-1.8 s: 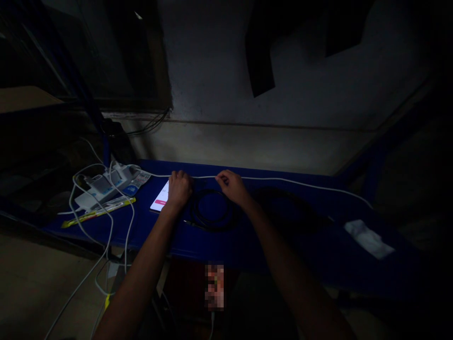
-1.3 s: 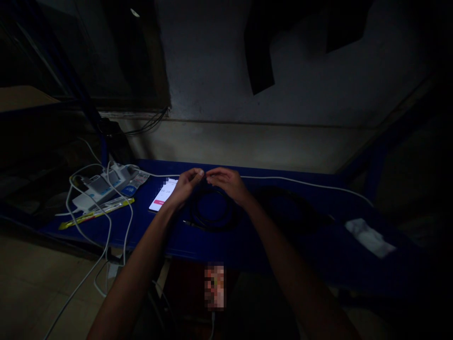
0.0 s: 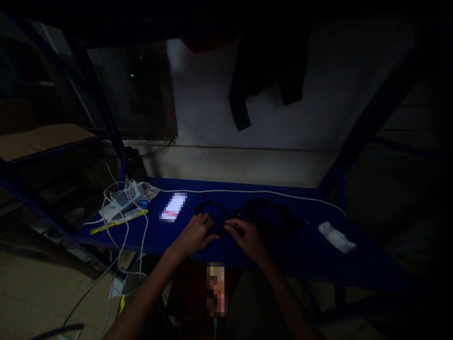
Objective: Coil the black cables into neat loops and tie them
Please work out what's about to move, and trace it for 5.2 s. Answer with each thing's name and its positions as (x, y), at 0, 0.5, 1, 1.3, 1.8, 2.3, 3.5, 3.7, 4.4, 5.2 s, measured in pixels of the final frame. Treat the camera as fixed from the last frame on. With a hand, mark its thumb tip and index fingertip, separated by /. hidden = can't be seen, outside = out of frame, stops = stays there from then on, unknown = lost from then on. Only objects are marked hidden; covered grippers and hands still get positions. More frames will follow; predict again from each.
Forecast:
left hand: (219, 236)/(217, 225) (215, 230)/(218, 229) (216, 235)/(219, 231) (213, 235)/(219, 229) (215, 233)/(215, 230) (216, 233)/(216, 232) (219, 238)/(218, 234) stops
right hand: (225, 225)/(223, 223) (223, 229)/(218, 227) (223, 229)/(217, 227) (222, 231)/(215, 228) (221, 231)/(214, 230) (219, 232)/(216, 231) (221, 235)/(218, 230) (222, 234)/(218, 231) (221, 234)/(221, 232) (232, 231)/(228, 224)

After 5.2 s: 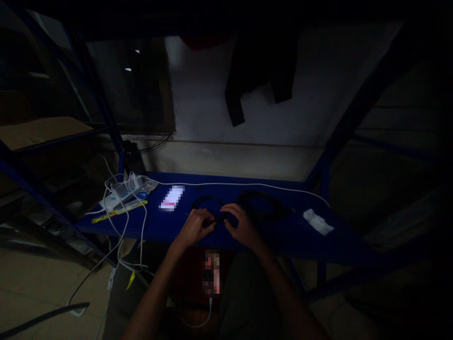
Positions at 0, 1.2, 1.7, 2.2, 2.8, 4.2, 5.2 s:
small thin black cable coil: (209, 210) (251, 207) (253, 205) (256, 202) (255, 202) (260, 204) (252, 204)
large thick black cable coil: (260, 207) (321, 145) (226, 180) (210, 215) (208, 215) (212, 218) (212, 218)
left hand: (216, 224)/(215, 221) (262, 218)/(260, 215) (244, 233)/(247, 214) (198, 273)/(204, 272) (252, 189)/(255, 183) (245, 190)/(249, 191) (248, 190)/(249, 191)
right hand: (228, 218)/(223, 211) (314, 153)/(335, 151) (217, 195)/(236, 192) (202, 230)/(213, 224) (206, 241)/(208, 217) (250, 190)/(250, 183) (247, 191)/(250, 190)

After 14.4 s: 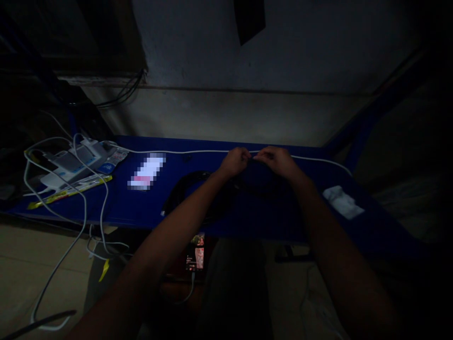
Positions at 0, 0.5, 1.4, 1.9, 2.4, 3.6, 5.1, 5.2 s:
small thin black cable coil: (256, 176) (256, 176) (255, 176) (255, 175) (264, 169) stops
large thick black cable coil: (200, 196) (200, 196) (200, 196) (200, 196) (200, 196) (204, 201) (220, 191) (221, 190)
left hand: (244, 159)/(251, 158) (244, 158)/(250, 158) (245, 160)/(249, 159) (244, 159)/(249, 159) (260, 134)/(262, 134) (191, 241)/(198, 212) (205, 226)/(206, 190) (213, 234)/(211, 187)
right hand: (253, 157)/(256, 159) (253, 156)/(259, 161) (250, 162)/(258, 163) (251, 161)/(250, 160) (265, 154)/(261, 152) (196, 247)/(201, 230) (244, 208)/(226, 199) (246, 205)/(229, 197)

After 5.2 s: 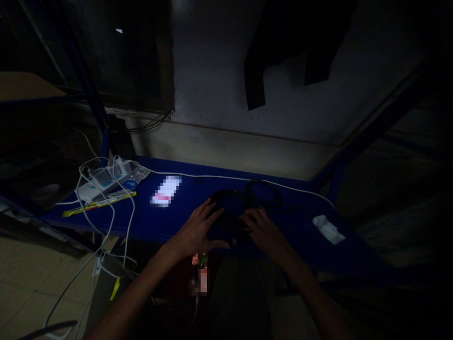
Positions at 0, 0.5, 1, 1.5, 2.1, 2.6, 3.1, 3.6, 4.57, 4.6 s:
left hand: (228, 250)/(226, 209) (220, 231)/(226, 213) (254, 219)/(259, 204) (265, 206)/(264, 202) (271, 207)/(270, 203) (273, 206)/(274, 207) stops
right hand: (252, 228)/(238, 219) (244, 232)/(239, 216) (274, 222)/(273, 225) (278, 224)/(275, 227) (284, 207)/(282, 204) (277, 208)/(275, 206) stops

